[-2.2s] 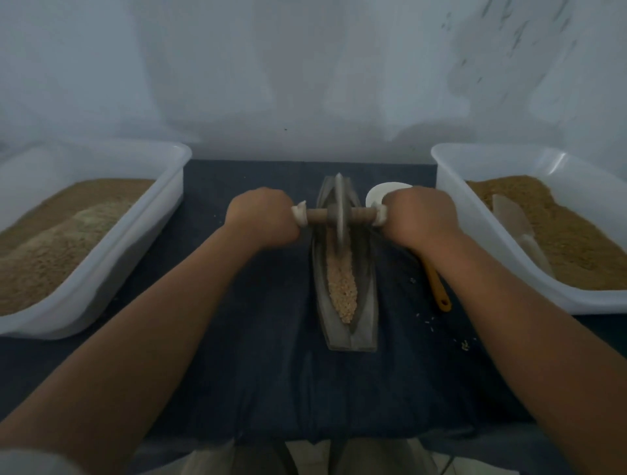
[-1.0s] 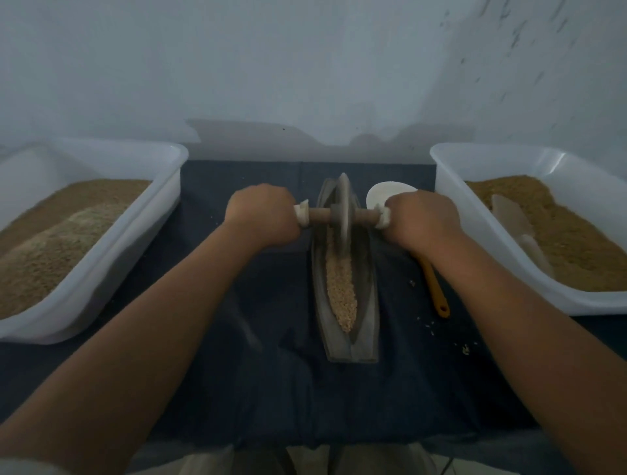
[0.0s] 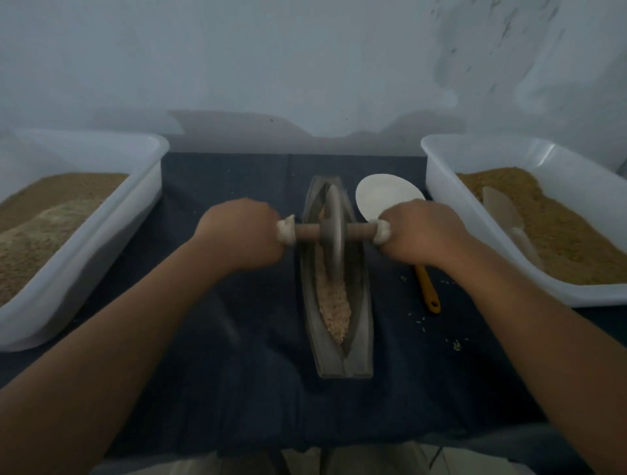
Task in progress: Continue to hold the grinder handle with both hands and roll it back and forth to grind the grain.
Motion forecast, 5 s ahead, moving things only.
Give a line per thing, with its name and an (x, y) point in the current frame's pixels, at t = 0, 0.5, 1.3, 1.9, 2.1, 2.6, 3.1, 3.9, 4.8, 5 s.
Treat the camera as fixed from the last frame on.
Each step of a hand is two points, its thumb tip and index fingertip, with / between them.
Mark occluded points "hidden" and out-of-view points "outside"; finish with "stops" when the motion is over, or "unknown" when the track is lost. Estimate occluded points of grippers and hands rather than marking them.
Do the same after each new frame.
metal grinding wheel with wooden handle: (334, 232) (335, 257) (331, 214) (339, 212) (340, 234) (338, 215) (334, 211) (332, 236) (334, 226) (334, 214)
left hand: (279, 240)/(260, 242) (269, 270)/(250, 270) (279, 225)/(263, 227) (290, 216)/(269, 213) (281, 243)/(267, 239) (287, 219)/(271, 220) (285, 218)/(268, 220) (273, 253)/(261, 252) (280, 234)/(263, 235) (284, 221)/(268, 221)
right hand: (377, 239)/(392, 246) (390, 272)/(401, 273) (374, 218)/(383, 221) (372, 222)/(391, 226) (383, 249)/(395, 254) (375, 218)/(390, 229) (375, 212)/(388, 220) (386, 247)/(394, 250) (380, 232)/(393, 242) (374, 218)/(387, 228)

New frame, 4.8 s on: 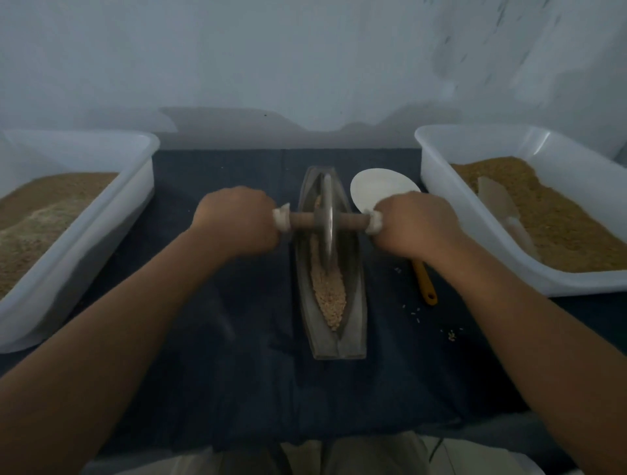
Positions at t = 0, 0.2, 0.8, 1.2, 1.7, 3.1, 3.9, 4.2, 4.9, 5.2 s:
metal grinding wheel with wooden handle: (327, 220) (327, 208) (325, 215) (320, 205) (328, 225) (320, 198) (333, 232) (331, 212) (326, 197) (331, 260)
left hand: (273, 230)/(256, 231) (277, 217)/(260, 217) (273, 228)/(259, 228) (275, 214)/(260, 219) (271, 235)/(255, 235) (278, 209)/(262, 212) (267, 248)/(258, 247) (276, 222)/(260, 218) (283, 206)/(265, 207) (258, 275)/(245, 273)
right hand: (374, 225)/(387, 234) (368, 211)/(381, 221) (370, 222)/(380, 225) (365, 199)/(376, 211) (370, 227)/(384, 236) (358, 195)/(365, 204) (376, 245)/(384, 247) (370, 221)/(381, 227) (364, 203)/(374, 210) (391, 283)/(399, 282)

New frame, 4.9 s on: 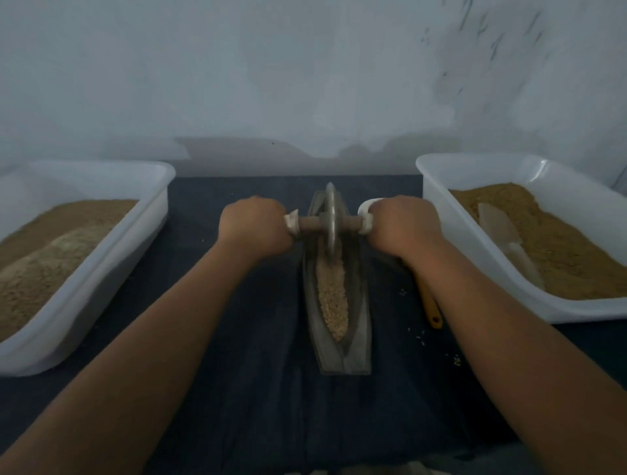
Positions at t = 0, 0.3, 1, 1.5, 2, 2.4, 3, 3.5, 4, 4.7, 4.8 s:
metal grinding wheel with wooden handle: (331, 223) (337, 285) (332, 266) (332, 285) (337, 258) (336, 222) (337, 225) (328, 231) (332, 244) (335, 229) (337, 225)
left hand: (290, 232)/(273, 233) (266, 300)/(253, 298) (273, 290)/(259, 289) (267, 311)/(259, 310) (275, 269)/(262, 268) (291, 229)/(270, 225) (295, 234)/(278, 231) (290, 243)/(271, 245) (287, 259)/(267, 256) (293, 236)/(274, 233) (297, 232)/(276, 227)
right hand: (368, 229)/(378, 236) (396, 308)/(404, 308) (384, 270)/(392, 274) (391, 286)/(402, 282) (382, 269)/(390, 271) (371, 228)/(388, 237) (373, 232)/(387, 240) (370, 233)/(382, 238) (378, 252)/(388, 255) (367, 230)/(383, 243) (367, 225)/(380, 237)

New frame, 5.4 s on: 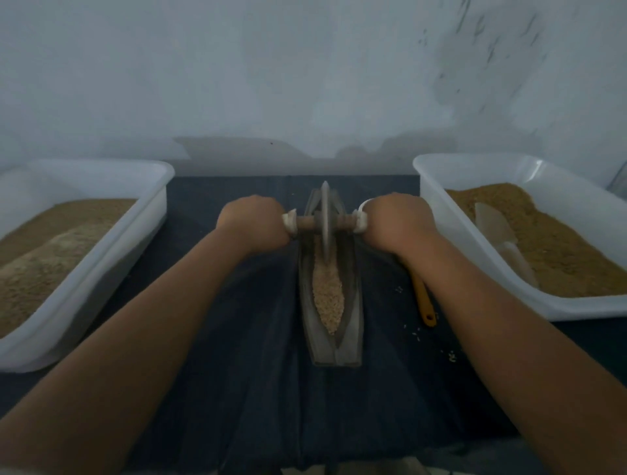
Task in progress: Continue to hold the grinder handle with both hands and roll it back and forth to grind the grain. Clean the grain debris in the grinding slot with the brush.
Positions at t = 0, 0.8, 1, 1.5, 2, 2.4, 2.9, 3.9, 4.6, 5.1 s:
metal grinding wheel with wooden handle: (325, 222) (338, 283) (333, 261) (330, 279) (305, 262) (291, 240) (282, 230) (281, 225) (278, 222) (283, 224)
brush with orange handle: (417, 284) (417, 284) (417, 284) (417, 284) (417, 284) (405, 273) (413, 222) (344, 211) (339, 214) (356, 259)
left hand: (292, 234)/(272, 234) (272, 290)/(255, 288) (281, 268)/(262, 268) (276, 289)/(258, 289) (265, 271)/(253, 289) (260, 273)/(261, 273) (259, 278)/(254, 278) (256, 273)/(250, 270) (251, 271)/(246, 274) (255, 270)/(253, 270)
right hand: (357, 226)/(375, 233) (379, 293)/(399, 299) (371, 268)/(386, 276) (378, 306)/(373, 279) (432, 207)/(419, 219) (399, 286)/(393, 257) (397, 202)/(396, 222) (344, 194)/(355, 212) (344, 194)/(353, 209) (351, 222)/(371, 240)

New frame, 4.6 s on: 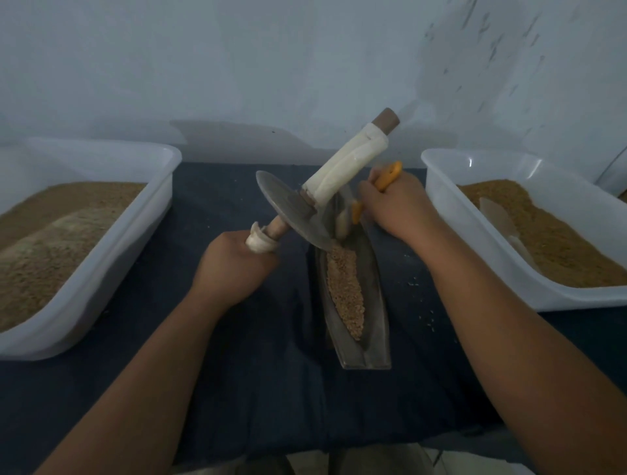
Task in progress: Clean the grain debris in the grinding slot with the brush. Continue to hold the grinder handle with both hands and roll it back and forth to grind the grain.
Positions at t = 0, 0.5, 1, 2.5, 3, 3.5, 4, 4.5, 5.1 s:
metal grinding wheel with wooden handle: (297, 210) (302, 212) (302, 213) (316, 224) (319, 225) (345, 255) (352, 258) (350, 262) (348, 265)
brush with orange handle: (362, 203) (386, 248) (376, 267) (427, 264) (417, 252) (432, 255) (464, 263) stops
left hand: (268, 259)/(263, 262) (274, 258)/(270, 258) (273, 259)/(270, 259) (281, 265)/(273, 273) (279, 250)/(267, 272) (293, 261)/(275, 272) (296, 257)/(280, 262) (293, 272)/(275, 270) (285, 283)/(270, 280)
right hand: (363, 183)/(372, 199) (376, 212)/(397, 229) (363, 243)/(383, 254) (420, 224)/(432, 248) (429, 267)/(403, 238) (386, 275)/(365, 221) (389, 257)/(411, 270) (392, 267)/(409, 276) (396, 275)/(411, 280)

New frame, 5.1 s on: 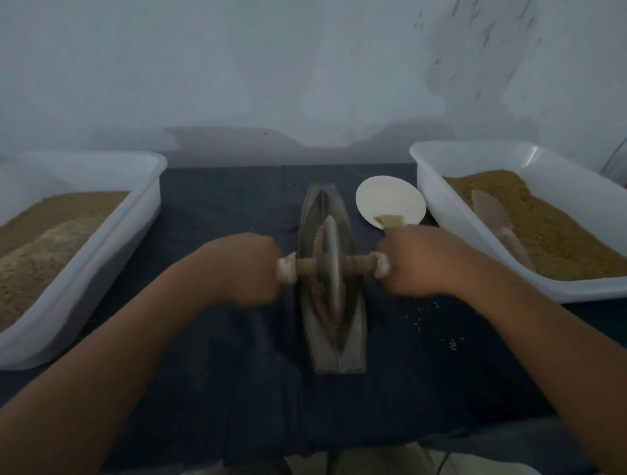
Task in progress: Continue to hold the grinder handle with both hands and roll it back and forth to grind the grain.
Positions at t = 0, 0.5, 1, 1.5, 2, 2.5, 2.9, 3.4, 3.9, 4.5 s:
metal grinding wheel with wooden handle: (332, 265) (327, 245) (329, 228) (329, 214) (324, 211) (325, 238) (331, 268) (333, 256) (332, 227) (323, 227)
left hand: (268, 285)/(253, 283) (276, 260)/(262, 259) (286, 236)/(268, 240) (292, 222)/(275, 220) (291, 219)/(272, 221) (275, 254)/(261, 254) (268, 284)/(253, 281) (273, 271)/(261, 268) (286, 235)/(272, 232) (280, 242)/(267, 244)
right hand: (382, 273)/(397, 279) (374, 250)/(385, 256) (366, 232)/(378, 237) (358, 217)/(372, 227) (356, 214)/(373, 222) (365, 237)/(375, 243) (377, 278)/(394, 281) (373, 262)/(389, 270) (366, 229)/(377, 241) (364, 220)/(374, 227)

